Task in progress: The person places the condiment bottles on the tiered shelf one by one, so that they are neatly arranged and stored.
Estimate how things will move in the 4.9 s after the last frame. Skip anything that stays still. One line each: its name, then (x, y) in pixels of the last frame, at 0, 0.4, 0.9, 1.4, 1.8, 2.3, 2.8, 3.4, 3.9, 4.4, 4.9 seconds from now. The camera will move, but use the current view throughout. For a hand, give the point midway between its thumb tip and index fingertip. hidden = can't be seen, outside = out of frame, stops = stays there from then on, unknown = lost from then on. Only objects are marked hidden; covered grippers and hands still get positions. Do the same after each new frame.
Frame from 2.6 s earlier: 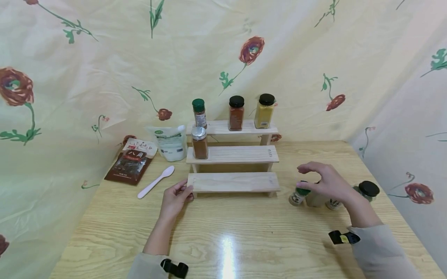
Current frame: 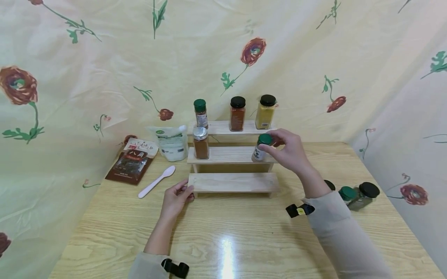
small green-capped spice bottle: (262, 147) (248, 147) (237, 144) stops
black-capped jar of beige powder: (328, 186) (328, 186) (328, 186) (328, 186) (328, 186) (328, 186) (328, 186) (328, 186) (327, 193) (320, 191) (312, 171)
right hand: (269, 142) (255, 140) (242, 137) (251, 142) (272, 149) (295, 158) (315, 169) (331, 179) (328, 191) (326, 187) (318, 166)

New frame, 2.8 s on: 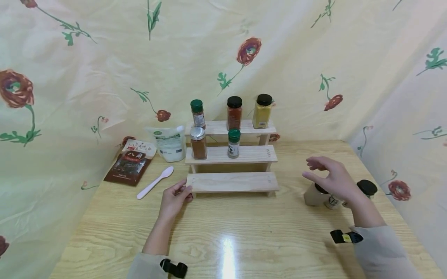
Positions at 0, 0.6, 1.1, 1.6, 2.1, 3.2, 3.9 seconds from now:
black-capped jar of beige powder: (315, 195) (315, 195) (318, 191) (315, 189) (306, 169) (277, 144) (264, 142)
right hand: (312, 167) (328, 177) (326, 189) (323, 185) (315, 164) (284, 139) (271, 137)

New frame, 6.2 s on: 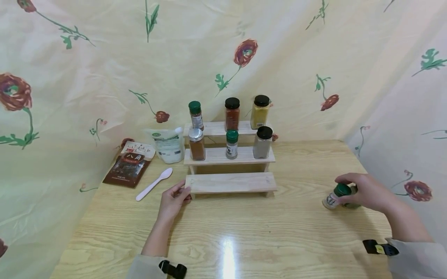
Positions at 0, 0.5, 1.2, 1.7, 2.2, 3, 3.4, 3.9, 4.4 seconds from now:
green-capped spice bottle with white label: (336, 196) (333, 194) (305, 177) (282, 176) (260, 175) (235, 176) (220, 176) stops
right hand: (342, 192) (342, 190) (315, 174) (291, 172) (267, 170) (239, 172) (224, 172) (224, 172) (253, 176)

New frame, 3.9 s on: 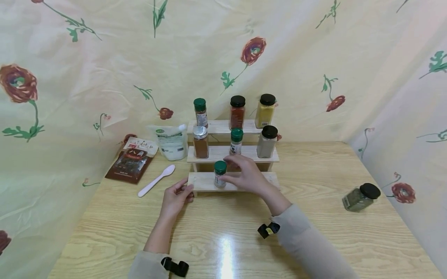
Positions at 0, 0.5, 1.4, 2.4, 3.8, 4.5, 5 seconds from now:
black-capped jar of green herbs: (361, 197) (361, 197) (361, 197) (363, 196) (317, 180) (279, 173) (260, 171)
right hand: (228, 171) (257, 176) (327, 176) (372, 188) (324, 177) (286, 169) (264, 167)

